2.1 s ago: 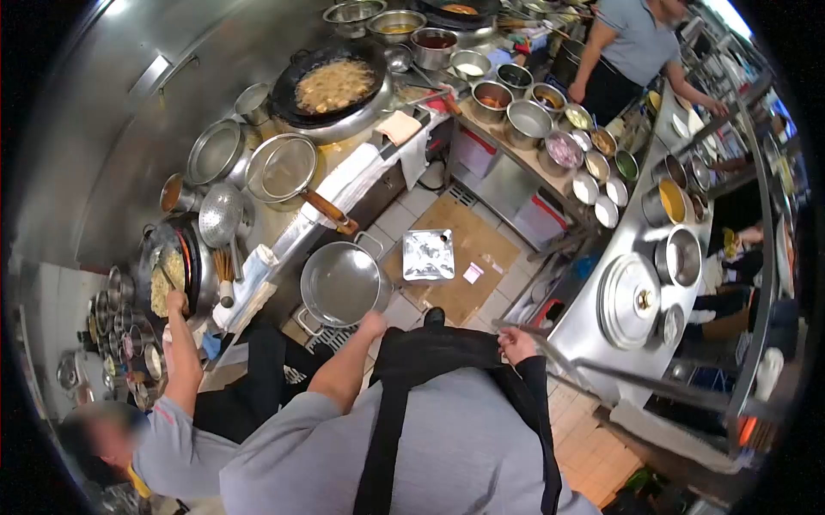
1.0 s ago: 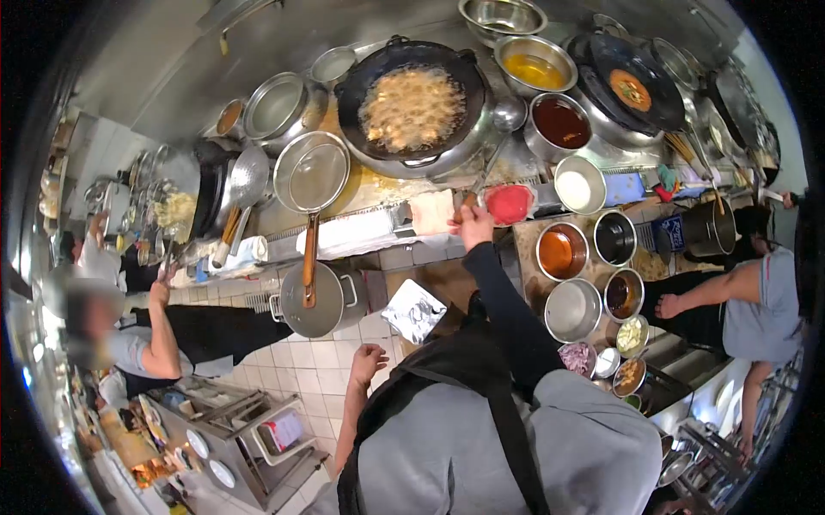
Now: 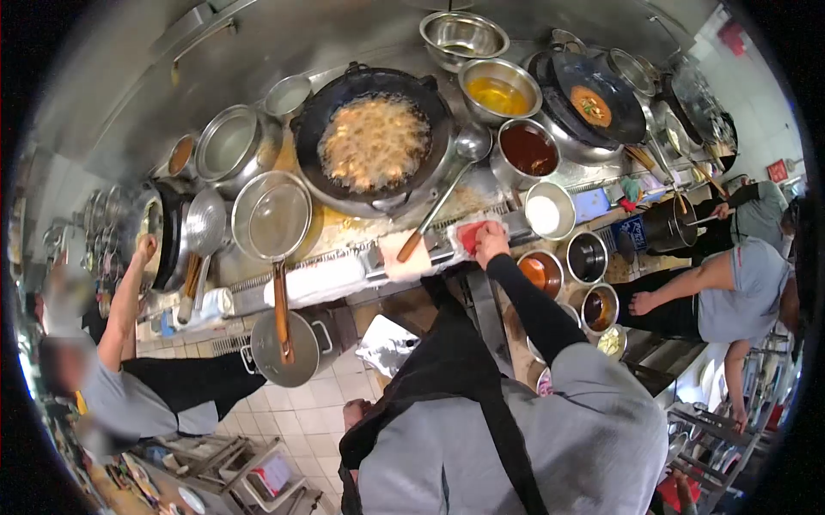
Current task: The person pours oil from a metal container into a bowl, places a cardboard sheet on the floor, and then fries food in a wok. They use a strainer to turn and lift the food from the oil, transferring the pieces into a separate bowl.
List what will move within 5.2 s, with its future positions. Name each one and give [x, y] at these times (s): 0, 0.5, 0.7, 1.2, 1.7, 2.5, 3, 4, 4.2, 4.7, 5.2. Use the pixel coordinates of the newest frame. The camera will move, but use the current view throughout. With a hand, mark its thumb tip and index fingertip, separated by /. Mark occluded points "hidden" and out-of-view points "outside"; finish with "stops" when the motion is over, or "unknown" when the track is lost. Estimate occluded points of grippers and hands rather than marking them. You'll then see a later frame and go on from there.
red and white cloth: [474, 236] [559, 132] [535, 115] [535, 114] [567, 94] [548, 11] outside outside outside outside outside
steel mixing bowl: [499, 90] [499, 90] [498, 92] [499, 94] [526, 84] [517, 24] outside outside outside outside outside
left hand: [360, 398]/[361, 398] [361, 360]/[362, 362] [357, 365]/[358, 366] [365, 367]/[367, 371] [364, 356]/[365, 359] [373, 367]/[376, 369] [374, 367]/[377, 368] [373, 373]/[378, 373] [374, 373]/[378, 374] [373, 364]/[376, 366] [375, 378]/[380, 380]
right hand: [481, 245]/[482, 237] [563, 117]/[564, 120] [535, 101]/[543, 108] [527, 101]/[534, 105] [561, 82]/[566, 88] [539, 2]/[546, 7] outside outside outside outside outside

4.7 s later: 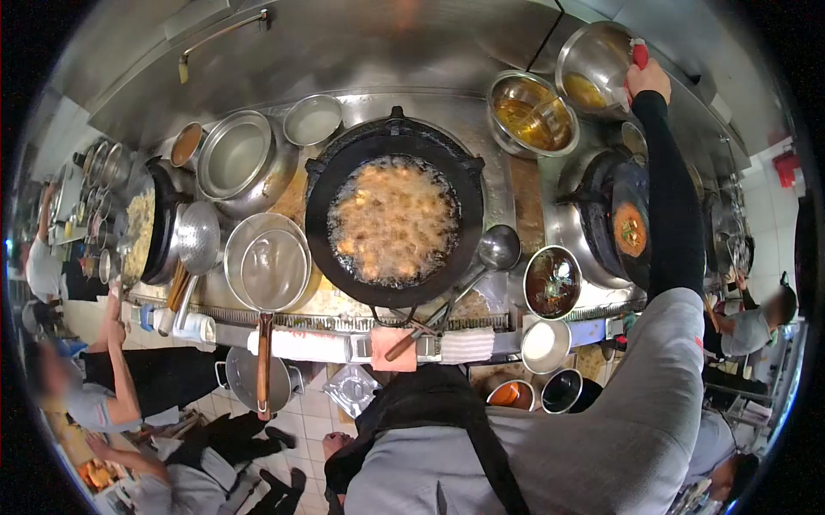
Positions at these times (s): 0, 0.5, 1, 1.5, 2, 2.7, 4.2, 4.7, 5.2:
red and white cloth: [639, 55] [500, 25] [537, 7] [547, 351] [424, 470] [420, 406] [353, 388] [351, 392] [361, 400]
steel mixing bowl: [599, 70] [501, 61] [514, 32] [538, 250] [411, 430] [416, 392] [424, 364] stops
left hand: [341, 433]/[344, 434] [340, 443]/[344, 444] [349, 469]/[351, 471] [302, 454]/[302, 456] [287, 450]/[287, 450] [318, 425]/[312, 424] [322, 397]/[321, 398] [334, 380]/[343, 382] [340, 384]/[351, 388]
right hand: [635, 63]/[641, 66] [514, 33]/[518, 28] [533, 17]/[532, 11] [547, 345]/[552, 343] [427, 467]/[430, 460] [426, 403]/[424, 402] [350, 390]/[357, 390] [348, 395]/[352, 396] [359, 403]/[362, 402]

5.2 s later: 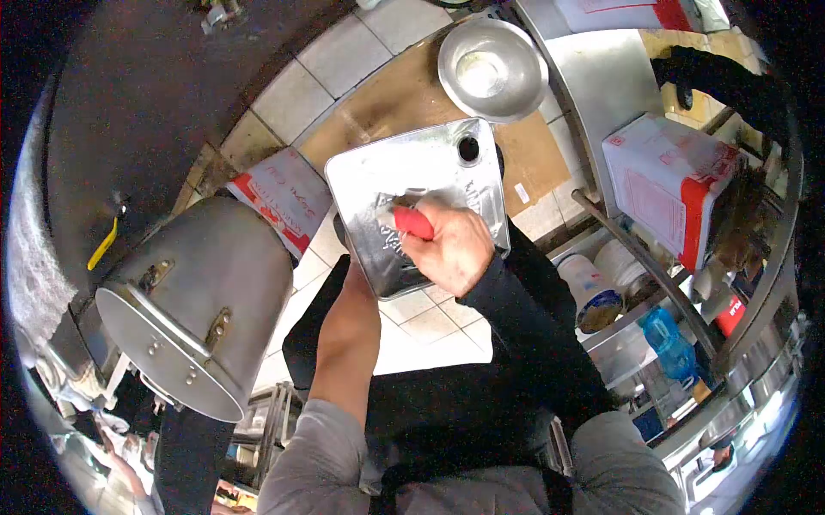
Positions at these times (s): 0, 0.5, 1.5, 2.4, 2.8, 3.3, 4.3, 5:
red and white cloth: [411, 221] [441, 164] [440, 142] [448, 135] [452, 127] [464, 118] [464, 113] [456, 114]
square metal oil tin: [416, 206] [430, 179] [424, 177] stops
left hand: [359, 215]/[386, 206] [346, 221]/[365, 213] [345, 249]/[371, 247] [348, 254]/[378, 256] [347, 248]/[374, 253] [348, 243]/[370, 249] [348, 254]/[373, 258] [349, 260]/[377, 261]
right hand: [410, 235]/[419, 224] [439, 178]/[450, 174] [443, 158]/[452, 151] [447, 144]/[459, 140] [450, 135]/[462, 132] [460, 122]/[476, 126] [460, 115]/[471, 121] [451, 118]/[465, 123]

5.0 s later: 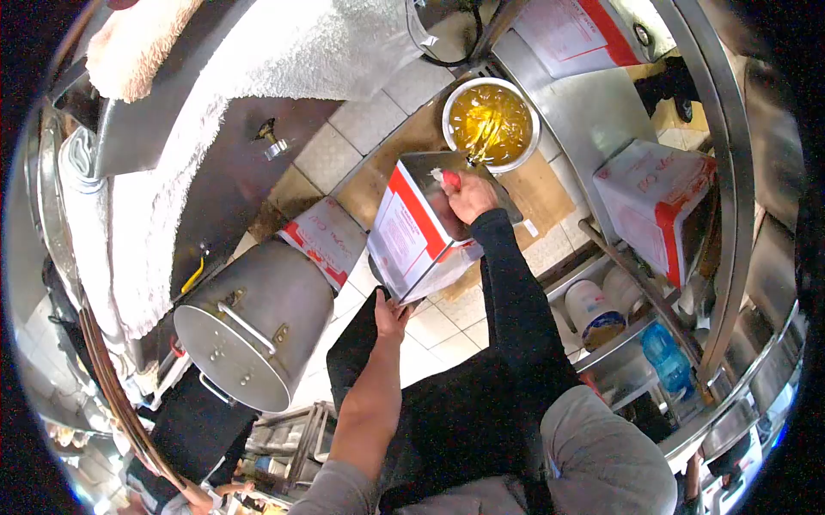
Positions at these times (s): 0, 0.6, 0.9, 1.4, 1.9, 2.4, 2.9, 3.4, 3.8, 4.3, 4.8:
red and white cloth: [449, 179] [448, 178] [451, 177] [453, 174] [454, 175] [457, 179] [461, 189] [516, 248] [657, 226] [662, 178] [567, 379]
square metal oil tin: [436, 224] [435, 225] [435, 223] [436, 222] [437, 221] [438, 218] [452, 212] [472, 235] [567, 204] [579, 158] [620, 202]
left hand: [377, 291]/[401, 292] [377, 292]/[400, 294] [376, 291]/[400, 293] [376, 288]/[400, 291] [376, 288]/[399, 290] [376, 284]/[398, 286] [384, 271]/[400, 277] [400, 232]/[422, 235] [452, 199]/[467, 200] [620, 138]/[623, 150] [413, 352]/[412, 348]
right hand: [444, 184]/[457, 185] [443, 183]/[457, 183] [445, 181]/[459, 181] [449, 177]/[461, 181] [448, 179]/[461, 182] [453, 183]/[465, 185] [455, 194]/[469, 198] [501, 250]/[503, 246] [649, 206]/[641, 228] [652, 158]/[646, 162] [576, 351]/[566, 354]

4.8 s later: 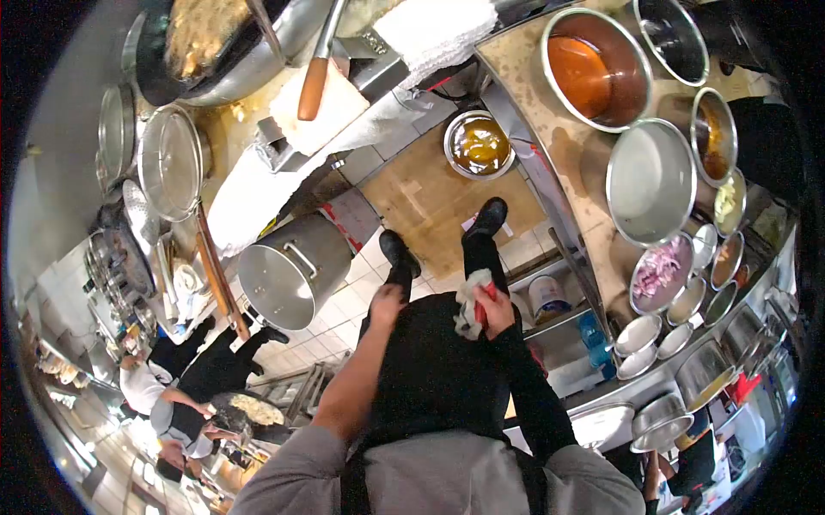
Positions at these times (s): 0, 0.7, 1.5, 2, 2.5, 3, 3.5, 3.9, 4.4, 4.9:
red and white cloth: [476, 304] [507, 374] [365, 371] [342, 364] [344, 362] [373, 351] [421, 286] [461, 234] [514, 190] [503, 172]
large round metal lid: [602, 426] [602, 426] [585, 428] [556, 425] [464, 280] [525, 144] [532, 136] stops
left hand: [397, 288]/[398, 287] [344, 354]/[343, 349] [367, 368]/[371, 365] [343, 360]/[346, 358] [341, 365]/[344, 350] [371, 352]/[373, 337] [419, 288]/[419, 268] [458, 215]/[464, 216] [431, 137]/[431, 138] [451, 124]/[451, 124]
right hand: [480, 287]/[477, 290] [529, 376]/[522, 363] [595, 439]/[605, 440] [569, 444]/[575, 439] [470, 284]/[476, 269] [543, 163]/[550, 163] [529, 188]/[540, 182] [471, 219]/[467, 218] [522, 183]/[518, 181] [508, 165]/[507, 166]

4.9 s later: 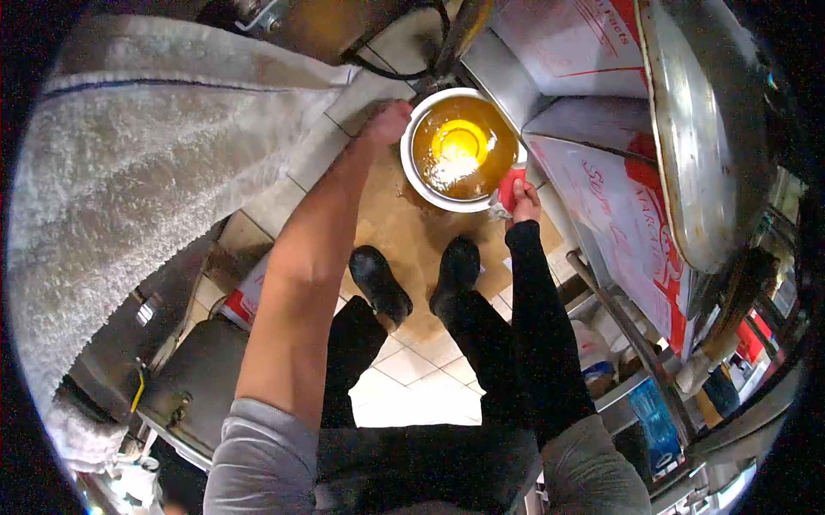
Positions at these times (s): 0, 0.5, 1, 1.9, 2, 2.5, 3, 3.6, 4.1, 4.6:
red and white cloth: [509, 192] [507, 197] [542, 331] hidden hidden hidden hidden hidden hidden hidden
steel mixing bowl: [463, 149] [455, 168] hidden hidden hidden hidden hidden hidden hidden hidden
left hand: [408, 119]/[409, 119] [380, 145]/[381, 144] [291, 303]/[293, 292] unknown
right hand: [518, 179]/[515, 180] [515, 186]/[511, 188] [560, 311]/[547, 312] unknown

